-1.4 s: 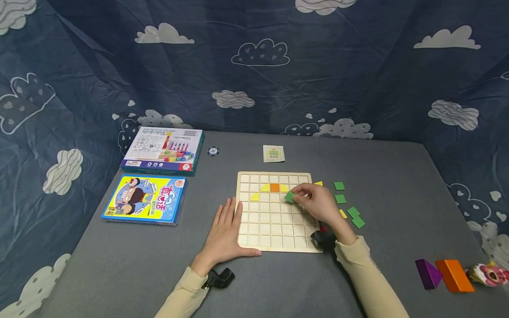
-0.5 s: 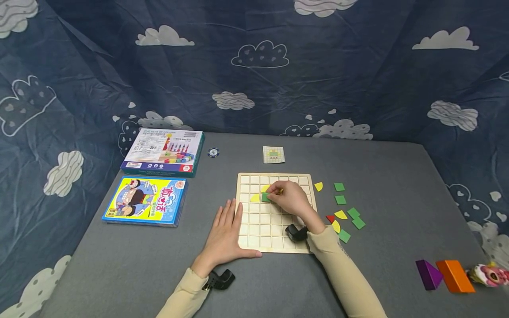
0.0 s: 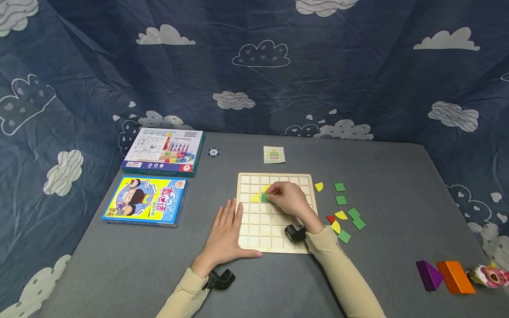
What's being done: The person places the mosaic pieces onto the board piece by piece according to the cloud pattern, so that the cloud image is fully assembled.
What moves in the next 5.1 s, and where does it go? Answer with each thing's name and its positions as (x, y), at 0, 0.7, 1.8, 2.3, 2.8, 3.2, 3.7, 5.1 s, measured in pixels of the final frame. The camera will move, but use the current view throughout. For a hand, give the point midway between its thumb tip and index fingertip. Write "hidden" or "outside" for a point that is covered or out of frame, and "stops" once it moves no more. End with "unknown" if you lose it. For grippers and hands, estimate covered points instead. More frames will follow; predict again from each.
right hand: (273, 195) (274, 194) (278, 196) (301, 187) (338, 186) (352, 186) (348, 189) (343, 187)

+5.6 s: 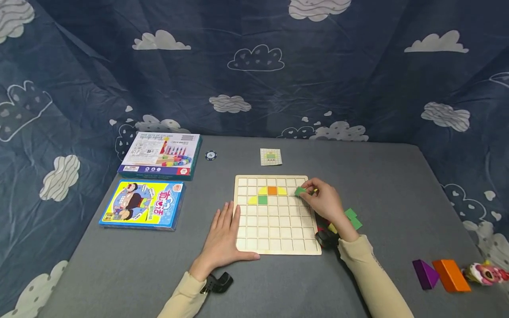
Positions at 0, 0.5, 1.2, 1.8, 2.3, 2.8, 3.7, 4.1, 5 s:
green square tile: (300, 192) (278, 198) (275, 200) stops
right hand: (309, 191) (287, 196) (283, 197) (281, 197) (282, 196) (283, 198) (334, 192) (343, 198) (340, 201)

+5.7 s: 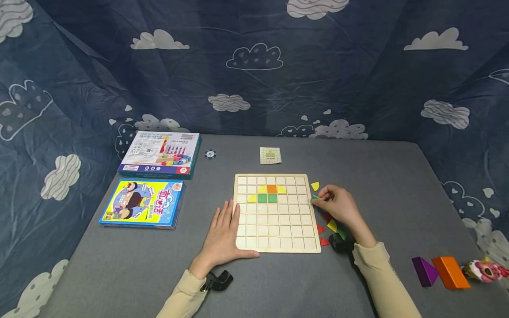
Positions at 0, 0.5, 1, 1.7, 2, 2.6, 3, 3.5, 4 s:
green square tile: (316, 197) (289, 199) (283, 198) stops
right hand: (323, 199) (300, 198) (293, 196) (292, 195) (292, 195) (292, 196) (294, 196) (310, 192) (326, 186)

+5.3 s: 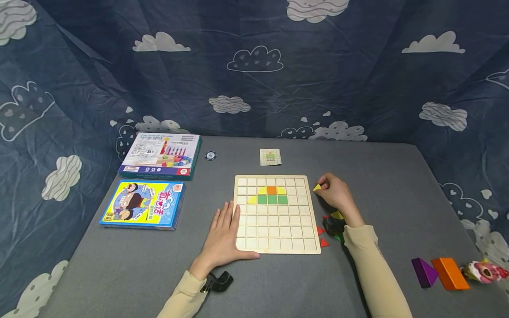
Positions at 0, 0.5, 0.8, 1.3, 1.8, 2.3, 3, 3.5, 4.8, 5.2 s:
yellow quarter-circle tile: (317, 187) (311, 190) (301, 194) (293, 200) stops
right hand: (324, 187) (318, 191) (309, 195) (301, 197) (300, 197) (300, 197) (303, 201) (323, 198) (344, 215) (345, 216)

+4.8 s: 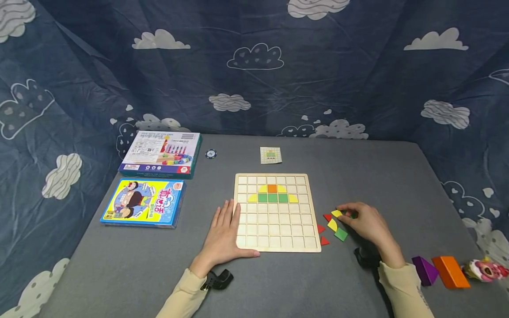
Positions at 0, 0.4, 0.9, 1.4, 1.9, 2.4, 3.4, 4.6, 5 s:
yellow quarter-circle tile: (336, 213) (338, 213) (338, 213) (316, 210) (284, 209) (261, 207) (252, 207) stops
right hand: (345, 214) (346, 215) (344, 214) (321, 211) (292, 212) (272, 206) (263, 206) (282, 203) (319, 200)

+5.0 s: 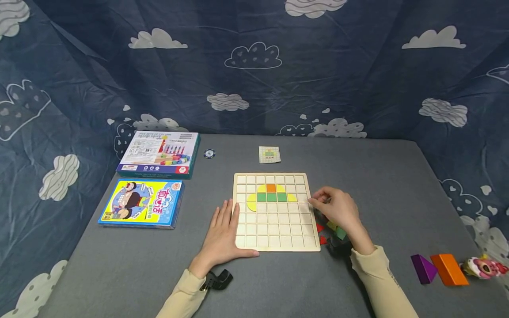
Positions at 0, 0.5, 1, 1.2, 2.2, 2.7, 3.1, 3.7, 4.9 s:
green square tile: (349, 210) (349, 210) (349, 209) (349, 209) (318, 203) (282, 201) (267, 206) (261, 206) (261, 207)
right hand: (318, 199) (347, 203) (354, 209) (354, 209) (324, 204) (289, 200) (275, 202) (269, 204) (271, 206)

